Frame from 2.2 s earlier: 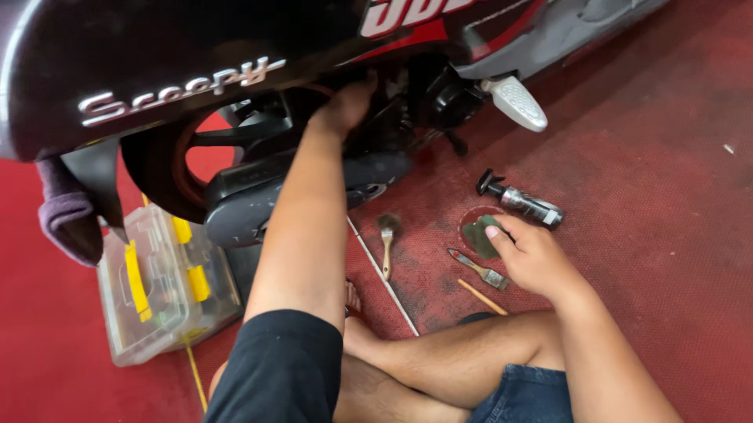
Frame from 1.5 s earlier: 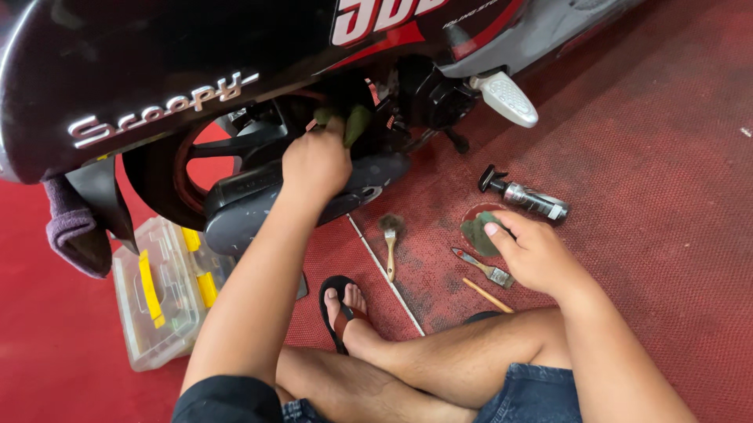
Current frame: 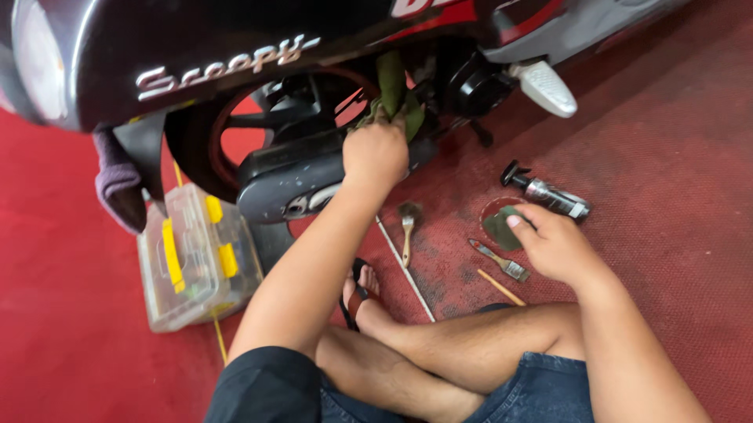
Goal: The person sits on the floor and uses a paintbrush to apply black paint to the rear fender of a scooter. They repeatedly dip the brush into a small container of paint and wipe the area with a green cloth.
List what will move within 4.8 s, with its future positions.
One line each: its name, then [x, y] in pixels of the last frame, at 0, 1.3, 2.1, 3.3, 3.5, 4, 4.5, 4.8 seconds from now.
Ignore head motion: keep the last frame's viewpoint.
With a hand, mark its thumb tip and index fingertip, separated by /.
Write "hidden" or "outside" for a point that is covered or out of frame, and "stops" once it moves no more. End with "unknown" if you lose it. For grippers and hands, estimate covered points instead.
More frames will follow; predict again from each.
olive green cloth: [394, 96] [418, 120] [272, 166] [391, 91] [469, 64] [463, 76] [493, 190] [473, 106]
small dark green applicator pad: [504, 228] [508, 219] [532, 106] [490, 207] [506, 192] [523, 187] [569, 170] [570, 160]
small clear plastic cup: [504, 222] [504, 222] [504, 222] [504, 222] [504, 222] [504, 222] [532, 235] [550, 247]
left hand: [392, 142]/[396, 122] [429, 152]/[424, 135] [254, 182]/[251, 172] [437, 120]/[412, 83] [488, 104]/[489, 58] [477, 100]/[464, 67] [477, 175]/[485, 180] [497, 126]/[481, 103]
right hand: [513, 222]/[511, 209] [519, 210]/[519, 202] [522, 94]/[527, 88] [496, 204]/[485, 211] [511, 193]/[501, 197] [531, 182]/[520, 186] [580, 166]/[563, 170] [580, 159]/[565, 162]

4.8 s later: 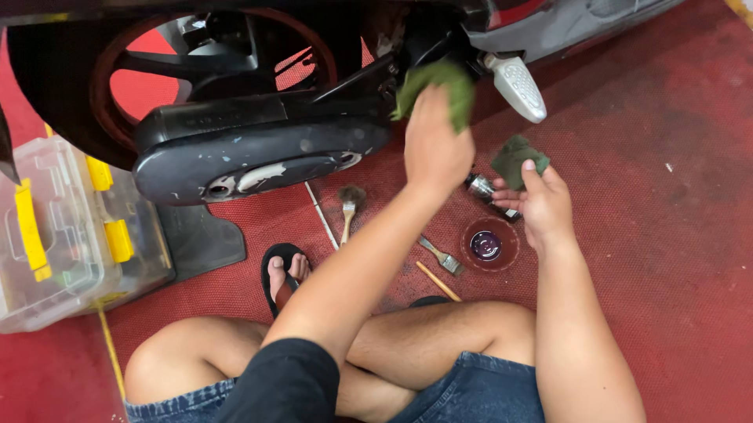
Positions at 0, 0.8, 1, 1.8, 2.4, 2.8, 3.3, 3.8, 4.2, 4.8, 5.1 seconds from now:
olive green cloth: [435, 92] [458, 136] [480, 110] [344, 247] [286, 237] [277, 241] [277, 239] [269, 236] [263, 234] [250, 236] [235, 235]
small dark green applicator pad: [518, 162] [540, 168] [540, 175] [476, 101] [453, 121] [510, 230] [454, 193] [423, 210] [379, 134] [273, 142] [252, 137]
small clear plastic cup: [489, 244] [489, 244] [489, 244] [489, 244] [489, 244] [489, 243] [424, 217] stops
left hand: [457, 118]/[443, 89] [448, 126]/[443, 132] [472, 104]/[470, 97] [334, 232]/[345, 231] [272, 227]/[286, 226] [266, 230]/[280, 226] [268, 233]/[279, 227] [259, 230]/[270, 223] [250, 229]/[264, 221] [237, 226]/[251, 217] [223, 226]/[237, 218]
right hand: [528, 162]/[512, 163] [546, 167]/[533, 167] [549, 171]/[536, 173] [469, 108]/[479, 85] [449, 129]/[452, 136] [511, 219]/[522, 221] [447, 199]/[452, 187] [437, 219]/[429, 203] [375, 156]/[379, 126] [297, 172]/[278, 135] [256, 168]/[245, 133]

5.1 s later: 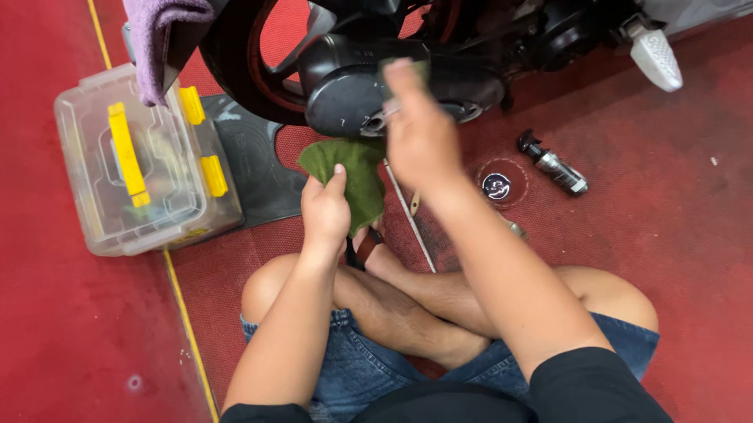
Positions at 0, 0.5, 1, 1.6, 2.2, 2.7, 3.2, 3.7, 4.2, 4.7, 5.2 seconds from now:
olive green cloth: [348, 177] [337, 170] [317, 174] [308, 172] [309, 176] [313, 174] [316, 175] [324, 173] [328, 173] [330, 172] [321, 176]
small dark green applicator pad: [404, 78] [359, 97] [336, 87] [366, 136] [384, 88] [488, 87] [500, 84] [499, 108] [462, 131] [463, 124] [472, 127]
left hand: [340, 167]/[350, 162] [329, 157]/[338, 150] [307, 160]/[318, 150] [292, 159]/[307, 149] [294, 161]/[305, 150] [296, 161]/[304, 152] [298, 159]/[307, 154] [306, 160]/[315, 153] [310, 160]/[321, 152] [313, 158]/[323, 152] [301, 162]/[307, 151]
right hand: [398, 109]/[397, 73] [360, 123]/[346, 81] [341, 127]/[310, 88] [379, 152]/[341, 134] [370, 115]/[363, 76] [469, 104]/[488, 83] [503, 80]/[507, 75] [494, 100]/[487, 97] [485, 111]/[464, 104] [465, 115]/[488, 100] [486, 118]/[463, 109]

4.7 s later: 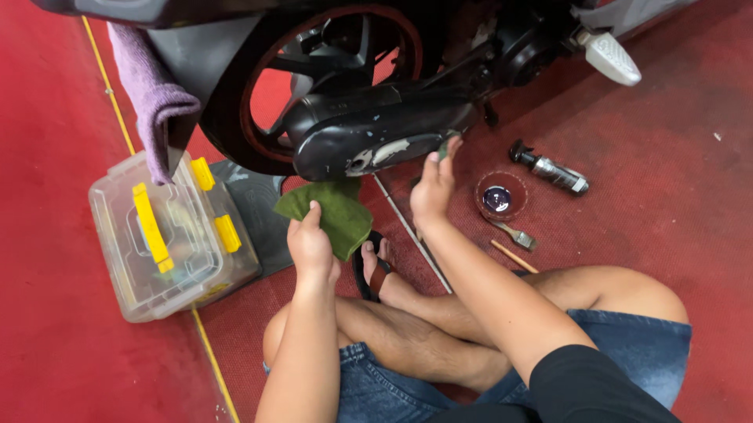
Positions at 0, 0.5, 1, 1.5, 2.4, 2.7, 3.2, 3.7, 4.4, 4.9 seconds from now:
olive green cloth: [329, 213] [321, 218] [309, 219] [310, 219] [305, 218] [302, 220] [305, 218] [313, 215] stops
small dark green applicator pad: [445, 148] [457, 148] [392, 169] [329, 150] [379, 181] [401, 177] [446, 153] [396, 154] [394, 156] [387, 168]
left hand: [312, 203]/[320, 196] [301, 208]/[306, 198] [292, 210]/[300, 202] [292, 211]/[301, 201] [286, 210]/[294, 200] [285, 214]/[293, 205] [289, 212]/[296, 204] [297, 207]/[304, 197] stops
right hand: [444, 140]/[465, 122] [468, 138]/[445, 133] [401, 160]/[382, 158] [357, 149]/[331, 150] [393, 194]/[378, 168] [422, 183]/[402, 162] [455, 175]/[448, 143] [399, 179]/[387, 144] [396, 183]/[387, 147] [408, 190]/[388, 163]

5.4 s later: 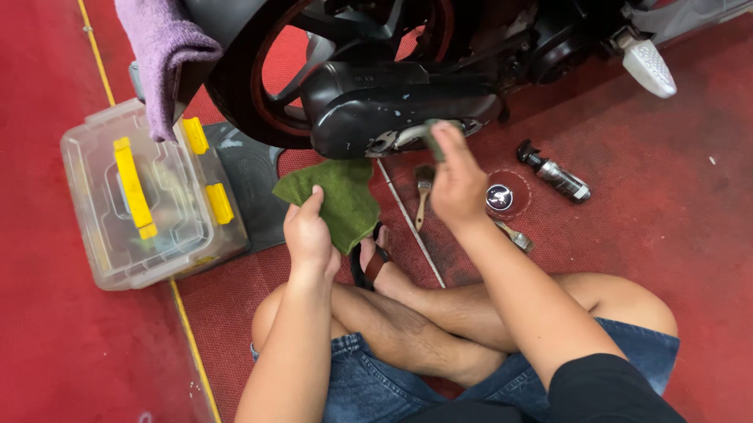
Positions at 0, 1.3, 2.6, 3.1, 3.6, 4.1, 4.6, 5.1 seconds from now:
olive green cloth: [334, 200] [324, 199] [334, 196] [314, 191] [347, 96] [467, 106] [330, 122] [543, 92]
small dark green applicator pad: [437, 137] [452, 142] [461, 142] [440, 101] [528, 189] [532, 184] [543, 167] [556, 168]
left hand: [314, 188]/[322, 178] [306, 186]/[316, 178] [317, 184]/[326, 175] [303, 185]/[308, 175] [390, 130]/[372, 80] [482, 143]/[495, 110] [370, 125]/[312, 117] [502, 78]/[517, 73]
right hand: [445, 157]/[437, 124] [431, 155]/[462, 126] [456, 144]/[459, 130] [450, 127]/[445, 93] [534, 195]/[521, 169] [537, 191]/[530, 172] [549, 178]/[541, 153] [561, 174]/[556, 152]

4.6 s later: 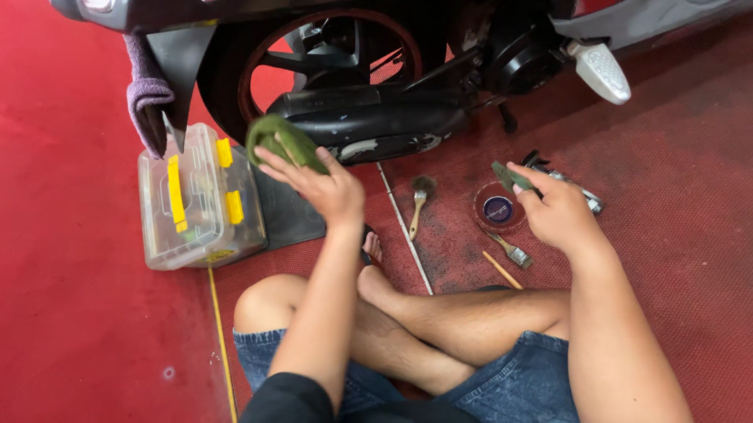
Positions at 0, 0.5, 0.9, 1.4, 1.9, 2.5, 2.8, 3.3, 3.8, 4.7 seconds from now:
olive green cloth: [282, 143] [509, 103] [356, 104] [367, 112] [269, 150] [269, 185] [271, 185] [280, 182] [284, 177] [278, 176]
small dark green applicator pad: [513, 179] [536, 180] [526, 175] [526, 182] [550, 174] [514, 197] [507, 208] [517, 137] [558, 45] [566, 57]
left hand: [319, 144]/[267, 140] [464, 92]/[481, 86] [394, 144]/[377, 99] [380, 145]/[392, 108] [290, 156]/[278, 150] [262, 176]/[263, 167] [268, 178]/[268, 173] [279, 174]/[276, 170] [286, 176]/[281, 174] [283, 175]/[276, 168]
right hand: [518, 190]/[512, 164] [540, 186]/[537, 164] [530, 180]/[528, 160] [530, 179]/[523, 173] [550, 176]/[546, 169] [516, 202]/[518, 188] [508, 214]/[510, 199] [538, 162]/[525, 126] [586, 60]/[575, 40] [596, 63]/[598, 27]

